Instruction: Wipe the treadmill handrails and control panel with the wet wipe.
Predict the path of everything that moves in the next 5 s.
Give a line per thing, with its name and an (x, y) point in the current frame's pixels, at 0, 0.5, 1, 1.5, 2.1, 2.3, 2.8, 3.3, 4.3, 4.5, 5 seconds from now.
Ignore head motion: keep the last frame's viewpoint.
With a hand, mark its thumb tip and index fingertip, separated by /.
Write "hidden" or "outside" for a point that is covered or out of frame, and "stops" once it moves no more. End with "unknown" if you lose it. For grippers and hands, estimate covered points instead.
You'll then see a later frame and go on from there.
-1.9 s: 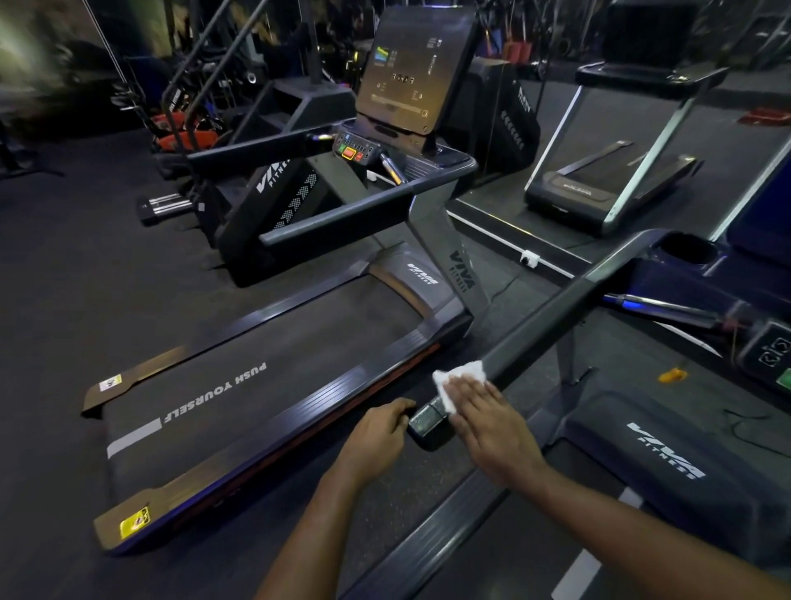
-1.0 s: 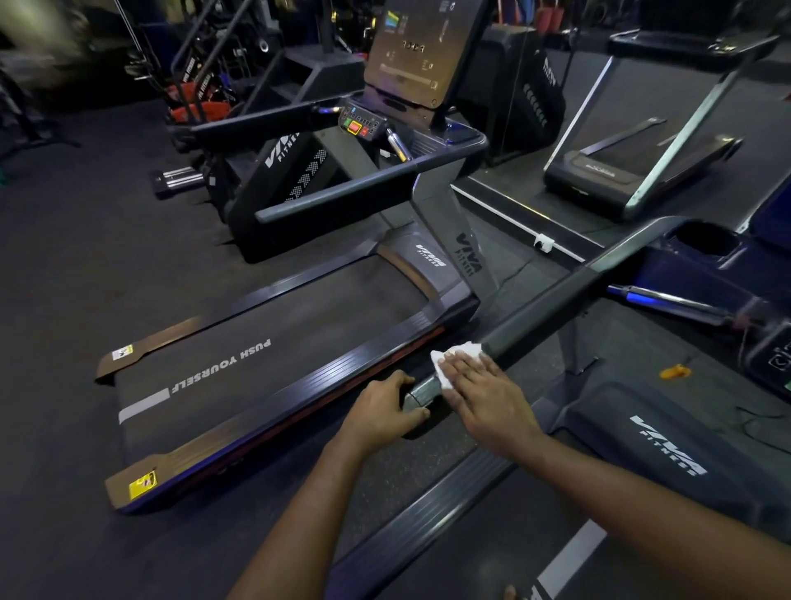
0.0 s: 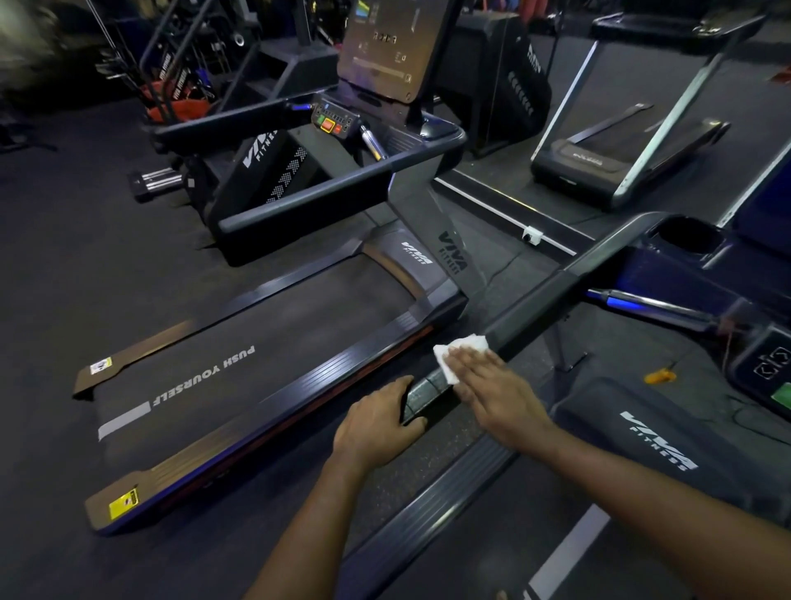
white wet wipe: (459, 355) (508, 320) (511, 321) (563, 280) (557, 288) (578, 281) (573, 298) (574, 304) (569, 303) (535, 330) (506, 366)
left hand: (424, 414)/(409, 368) (445, 401)/(424, 361) (478, 378)/(452, 338) (479, 375)/(451, 341) (514, 343)/(489, 315) (511, 335)/(489, 317) (498, 327)/(488, 315) (499, 327)/(489, 316) (498, 326)/(490, 316) (495, 327)/(490, 319) (477, 343)/(477, 322)
right hand: (457, 381)/(450, 351) (493, 336)/(495, 315) (502, 348)/(495, 322) (547, 293)/(548, 277) (541, 311)/(542, 287) (552, 287)/(575, 275) (567, 291)/(570, 295) (566, 299)/(572, 298) (573, 299)/(563, 300) (531, 332)/(530, 325) (509, 365)/(505, 355)

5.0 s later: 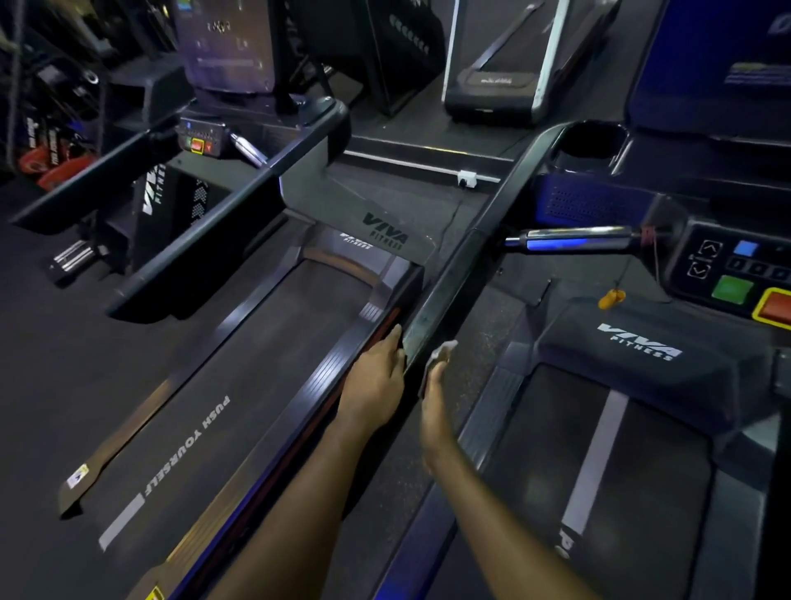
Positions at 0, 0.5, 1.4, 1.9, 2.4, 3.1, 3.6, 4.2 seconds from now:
white wet wipe: (440, 359) (407, 375) (375, 431) (327, 503) (338, 509) (366, 469) (316, 507) (300, 471)
left hand: (397, 349)/(395, 323) (353, 410)/(360, 373) (349, 422)/(356, 386) (347, 421)/(356, 386) (346, 423)/(355, 389) (332, 419)/(350, 395) (275, 489)/(294, 454) (292, 498)/(307, 461)
right hand: (439, 360)/(439, 345) (392, 392)/(417, 358) (356, 452)/(387, 413) (291, 537)/(344, 477) (309, 542)/(352, 487) (341, 485)/(366, 455) (336, 494)/(317, 499) (382, 426)/(397, 413)

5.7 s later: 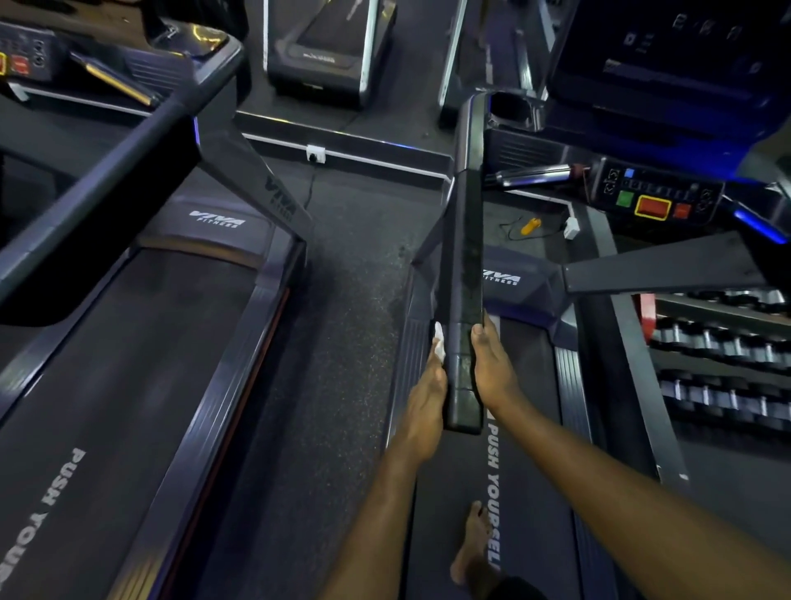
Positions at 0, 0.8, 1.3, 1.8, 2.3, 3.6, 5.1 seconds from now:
white wet wipe: (439, 341) (440, 339) (441, 331) (442, 290) (443, 266) (453, 220) (446, 312)
left hand: (450, 364)/(451, 343) (445, 360)/(451, 340) (441, 355)/(449, 336) (444, 304)/(451, 296) (439, 276)/(451, 270) (450, 227)/(456, 222) (455, 334)/(447, 310)
right hand: (474, 325)/(474, 306) (491, 286)/(479, 297) (484, 259)/(475, 268) (485, 257)/(472, 277) (482, 230)/(474, 248) (482, 230)/(471, 251) (485, 235)/(482, 255)

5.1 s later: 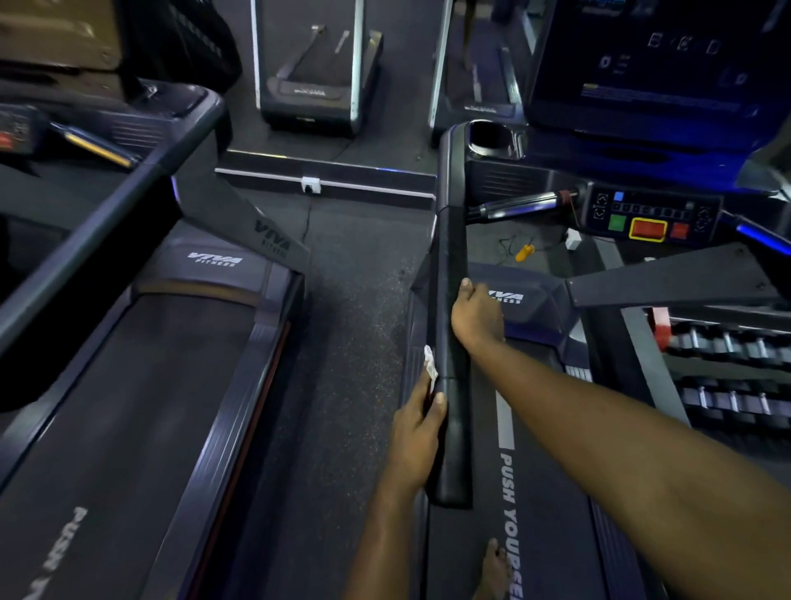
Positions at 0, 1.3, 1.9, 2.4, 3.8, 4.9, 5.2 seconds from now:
white wet wipe: (430, 367) (510, 505) (493, 488) (452, 522) (459, 482) (468, 420) (469, 382)
left hand: (441, 393)/(432, 363) (461, 439)/(459, 408) (466, 418)/(458, 372) (465, 420)/(459, 373) (466, 419)/(460, 373) (451, 347)/(442, 369) (450, 348)/(442, 370)
right hand: (467, 279)/(468, 297) (531, 503)/(524, 498) (538, 489)/(483, 452) (541, 517)/(489, 477) (491, 429)/(439, 437) (479, 370)/(435, 399) (474, 346)/(436, 364)

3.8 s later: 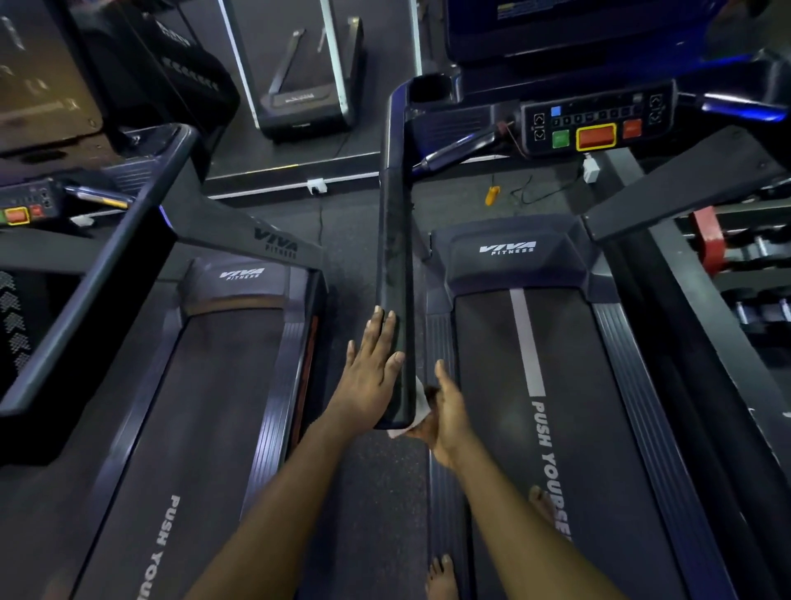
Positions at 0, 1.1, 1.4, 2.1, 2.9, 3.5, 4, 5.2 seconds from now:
white wet wipe: (414, 411) (423, 358) (423, 324) (421, 306) (416, 254) (416, 243) (426, 217) (384, 110)
left hand: (399, 351)/(392, 314) (385, 293)/(382, 315) (384, 294)/(383, 316) (385, 292)/(387, 317) (381, 213)/(385, 231) (380, 214)/(388, 229) (374, 201)/(381, 218) (375, 164)/(386, 179)
right hand: (436, 359)/(396, 377) (427, 311)/(394, 346) (422, 290)/(392, 315) (428, 264)/(392, 292) (424, 222)/(389, 245) (417, 223)/(397, 232) (426, 210)/(420, 214) (380, 117)/(380, 118)

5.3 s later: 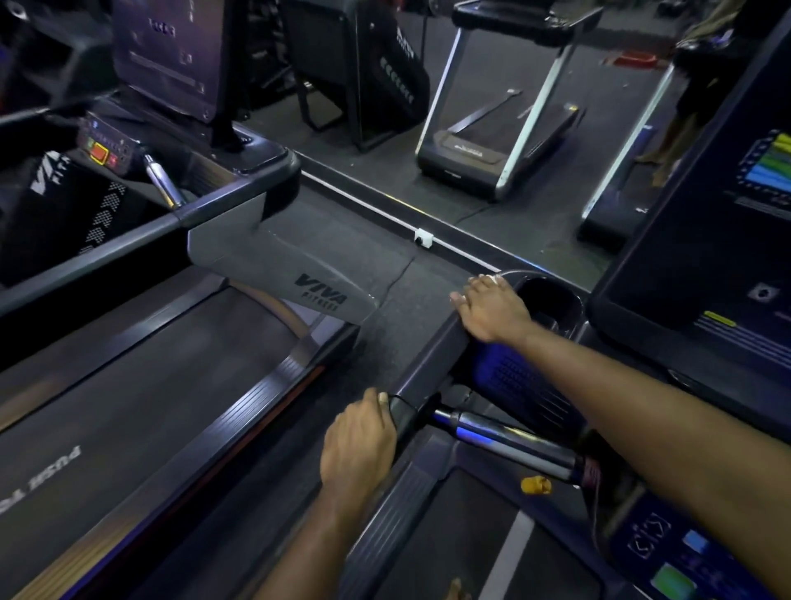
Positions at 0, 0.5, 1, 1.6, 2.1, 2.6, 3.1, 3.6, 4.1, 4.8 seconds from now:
white wet wipe: (480, 287) (482, 282) (467, 311) (413, 358) (393, 374) (385, 394) (395, 380) (446, 317) (485, 267) (544, 265)
left hand: (380, 389)/(383, 415) (378, 393)/(380, 419) (379, 392)/(384, 421) (371, 377)/(370, 352) (385, 380)/(404, 376) (379, 407)/(394, 383) (384, 390)/(404, 373) (433, 328)/(457, 338) (476, 273)/(503, 276) (551, 246)/(549, 278)
right hand: (457, 296)/(473, 289) (472, 289)/(486, 283) (447, 333)/(467, 307) (405, 353)/(395, 350) (472, 345)/(480, 329) (444, 346)/(475, 327) (440, 346)/(475, 324) (499, 328)/(516, 317) (518, 314)/(526, 320) (516, 316)/(528, 318)

